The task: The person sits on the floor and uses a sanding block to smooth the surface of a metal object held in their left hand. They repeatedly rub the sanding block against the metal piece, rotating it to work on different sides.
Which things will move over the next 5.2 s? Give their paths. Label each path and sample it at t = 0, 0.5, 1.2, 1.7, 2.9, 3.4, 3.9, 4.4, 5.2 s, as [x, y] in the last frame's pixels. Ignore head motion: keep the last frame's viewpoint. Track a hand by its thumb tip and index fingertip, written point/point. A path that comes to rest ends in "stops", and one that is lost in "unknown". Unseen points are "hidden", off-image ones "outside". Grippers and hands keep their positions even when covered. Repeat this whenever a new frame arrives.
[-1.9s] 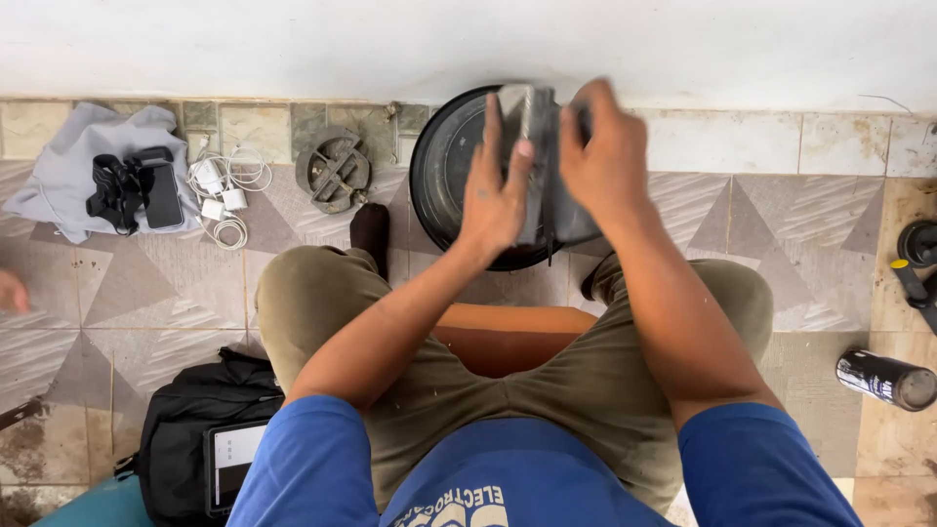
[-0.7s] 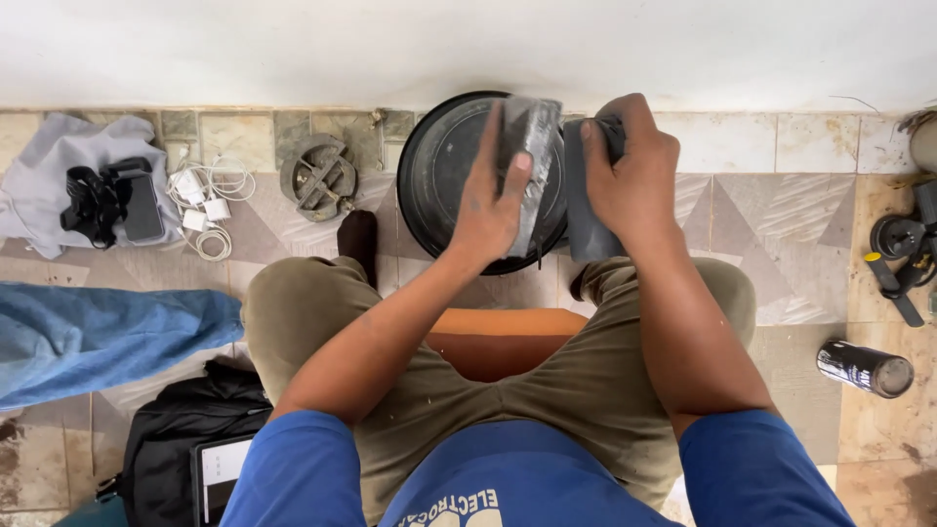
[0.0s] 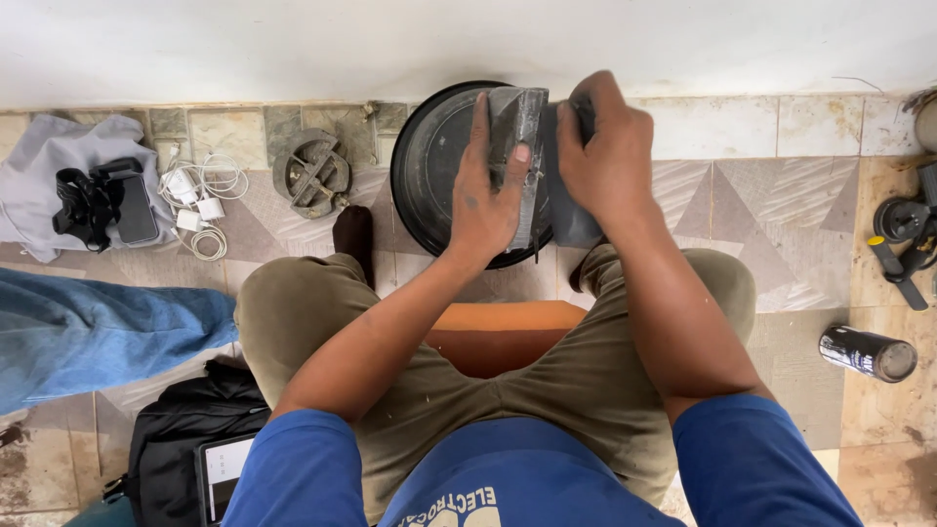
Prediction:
silver semicircular metal casting: [523, 161] [512, 165] [517, 194] [513, 175] [515, 173] [513, 177] [512, 170] [479, 152] [485, 165]
folded dark gray sandpaper: [571, 183] [548, 191] [541, 195] [549, 151] [542, 173] [538, 162] [549, 144] [525, 135] [564, 105]
left hand: [521, 149]/[478, 94] [505, 138]/[476, 92] [516, 150]/[554, 118] [496, 140]/[534, 186] [494, 135]/[535, 162] [489, 145]/[533, 198] [486, 139]/[523, 166] [437, 116]/[505, 121] [435, 124]/[503, 139]
right hand: [565, 104]/[576, 113] [547, 121]/[556, 127] [546, 134]/[552, 105] [556, 83]/[598, 50] [532, 116]/[587, 63] [499, 115]/[569, 36] [577, 87]/[589, 53] [508, 156]/[528, 85] [541, 116]/[564, 57]

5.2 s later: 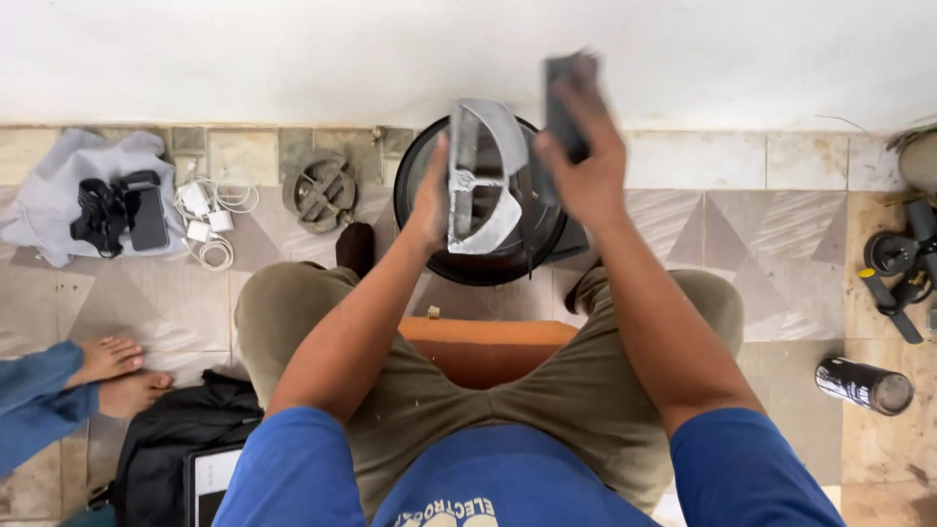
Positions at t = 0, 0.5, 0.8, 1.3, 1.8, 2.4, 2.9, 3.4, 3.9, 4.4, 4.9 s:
silver semicircular metal casting: [486, 176] [453, 145] [454, 141] [467, 155] [475, 157] [484, 169] [516, 203] [516, 195] [496, 183] [518, 195] [492, 164]
folded dark gray sandpaper: [561, 124] [580, 136] [545, 201] [522, 236] [512, 207] [525, 219] [547, 172] [557, 199] [533, 207] [551, 168] [546, 160]
left hand: [441, 136]/[504, 154] [397, 108]/[482, 109] [406, 104]/[466, 106] [432, 112]/[481, 133] [443, 122]/[486, 150] [455, 129]/[497, 158] [502, 164]/[505, 202] [503, 161]/[496, 191] [476, 145]/[500, 170] [511, 156]/[505, 192] [460, 115]/[496, 135]
right hand: [539, 133]/[561, 81] [558, 138]/[633, 54] [542, 162]/[552, 146] [514, 198]/[526, 186] [510, 166]/[516, 156] [524, 178]/[534, 174] [545, 121]/[559, 120] [555, 147]/[571, 144] [536, 158]/[547, 161] [563, 124]/[574, 125] [547, 111]/[561, 111]

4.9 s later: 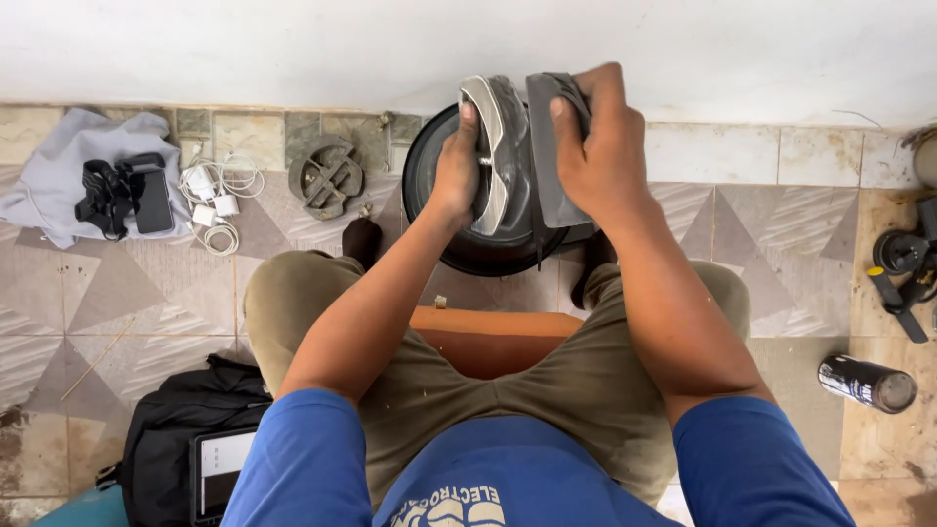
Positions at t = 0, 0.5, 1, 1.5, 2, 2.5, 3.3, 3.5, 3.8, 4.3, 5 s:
silver semicircular metal casting: [499, 155] [498, 166] [505, 162] [509, 161] [500, 162] [515, 170] [536, 177] [538, 181] [541, 183] [545, 195] [532, 198]
folded dark gray sandpaper: [556, 151] [532, 125] [556, 161] [587, 172] [585, 218] [568, 220] [585, 213] [589, 220] [588, 210] [597, 228] [577, 226]
left hand: [467, 105]/[502, 125] [471, 116]/[499, 145] [483, 115]/[479, 159] [487, 114]/[499, 152] [475, 128]/[490, 157] [496, 154]/[504, 156] [515, 173]/[511, 169] [530, 173]/[517, 170] [518, 169]/[524, 176] [524, 174]/[530, 188] [504, 172]/[519, 196]
right hand: [558, 100]/[572, 100] [523, 68]/[537, 63] [541, 103]/[551, 105] [619, 151]/[629, 148] [583, 172]/[600, 174] [567, 178]/[576, 195] [584, 166]/[580, 185] [590, 175]/[582, 200] [587, 156]/[590, 176] [583, 196]/[577, 164] [568, 173]/[564, 171]

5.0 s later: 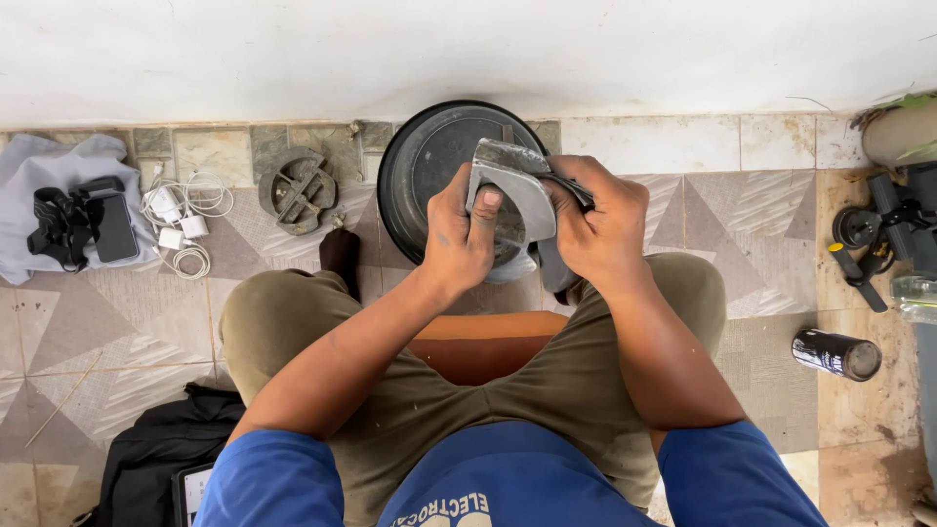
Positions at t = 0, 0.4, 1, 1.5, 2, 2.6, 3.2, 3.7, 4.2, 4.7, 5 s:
silver semicircular metal casting: [512, 202] [522, 203] [514, 209] [535, 265] [502, 207] [452, 214] [480, 217] [469, 214] [478, 209] [478, 212] [485, 220]
folded dark gray sandpaper: [559, 227] [580, 235] [564, 215] [573, 203] [613, 203] [583, 218] [594, 139] [493, 197] [503, 192] [514, 170] [525, 155]
left hand: [483, 178]/[499, 201] [496, 175]/[510, 201] [494, 178]/[501, 211] [523, 256]/[521, 256] [488, 190]/[473, 204] [457, 187]/[493, 210] [475, 159]/[505, 216] [473, 149]/[505, 196] [471, 152]/[507, 182] [476, 162]/[505, 193] [485, 164]/[516, 190]
right hand: [547, 175]/[543, 173] [552, 192]/[550, 171] [535, 143]/[538, 151] [543, 150]/[545, 147] [604, 140]/[611, 133] [588, 151]/[593, 156] [554, 187]/[559, 200] [473, 266]/[472, 278] [505, 248]/[497, 260] [496, 240]/[499, 253] [530, 207]/[523, 219]

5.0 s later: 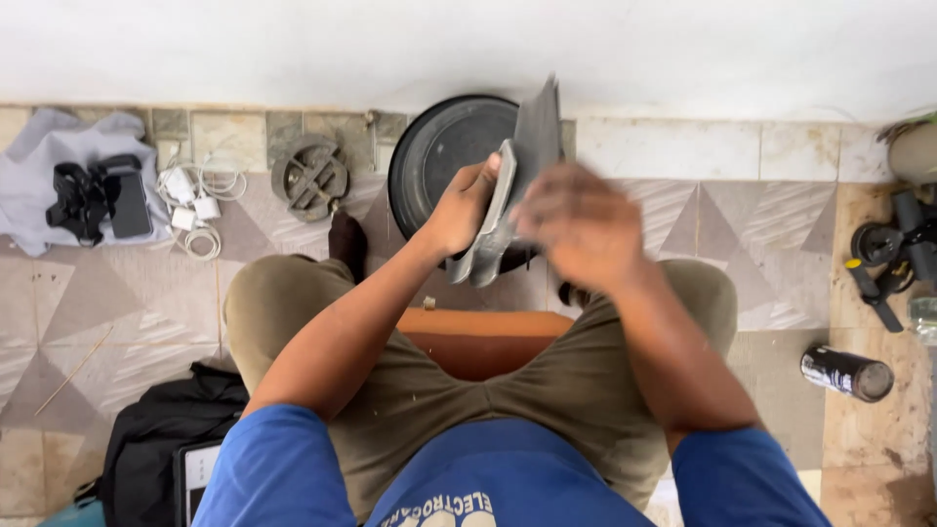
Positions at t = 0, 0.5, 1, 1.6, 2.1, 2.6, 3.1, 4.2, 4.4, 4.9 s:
silver semicircular metal casting: [493, 215] [494, 213] [484, 206] [483, 204] [491, 213] [476, 202] [465, 172] [479, 178] [462, 168] [447, 168]
folded dark gray sandpaper: [536, 149] [542, 155] [532, 192] [512, 196] [523, 158] [497, 207] [638, 142] [580, 186] [572, 187] [556, 234]
left hand: [496, 158]/[527, 187] [500, 158]/[511, 200] [487, 150]/[488, 192] [482, 150]/[508, 176] [489, 152]/[512, 185] [475, 154]/[495, 185] [452, 121]/[483, 156] [448, 136]/[492, 154] [423, 114]/[463, 133] [443, 133]/[466, 141]
right hand: [538, 203]/[531, 215] [597, 197]/[542, 232] [532, 266]/[524, 273] [500, 256]/[491, 274] [520, 205]/[506, 218] [511, 282]/[498, 287] [680, 120]/[682, 127] [590, 142]/[598, 149] [586, 146]/[597, 149] [548, 187]/[562, 175]

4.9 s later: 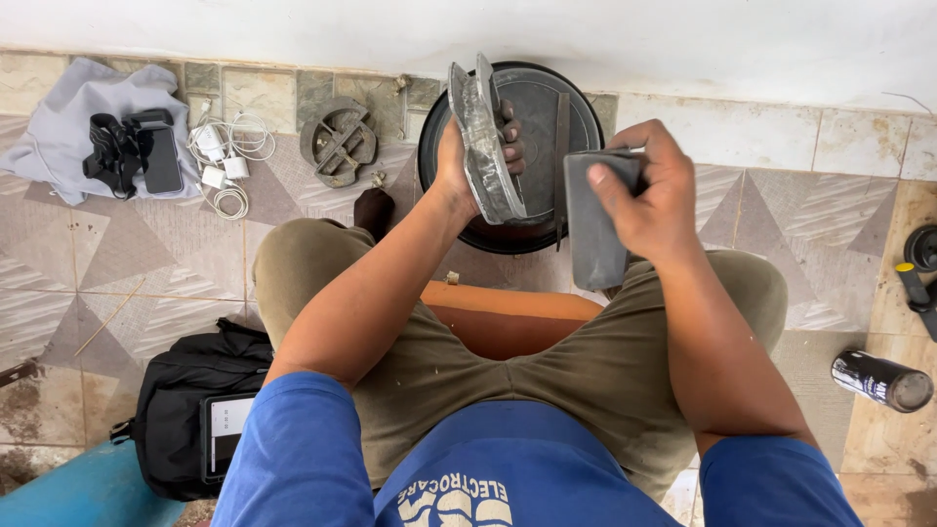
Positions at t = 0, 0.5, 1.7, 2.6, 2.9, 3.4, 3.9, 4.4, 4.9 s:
silver semicircular metal casting: [485, 141] [482, 138] [497, 151] [432, 101] [434, 107] [450, 120] [489, 126] stops
folded dark gray sandpaper: [597, 218] [529, 229] [531, 206] [539, 236] [523, 235] [493, 232] [522, 231] [514, 203] [510, 186]
left hand: [484, 102]/[507, 112] [445, 99]/[494, 116] [480, 114]/[513, 139] [432, 61]/[459, 69] [441, 67]/[464, 73] [453, 77]/[477, 90] [451, 79]/[493, 121] [454, 84]/[495, 105] [454, 86]/[490, 93]
right hand: [594, 167]/[611, 156] [527, 204]/[524, 198] [522, 149]/[515, 144] [546, 225]/[542, 204] [539, 235]/[531, 217] [504, 227]/[499, 206] [516, 195]/[511, 180] [526, 204]/[500, 196] [509, 199]/[495, 183]

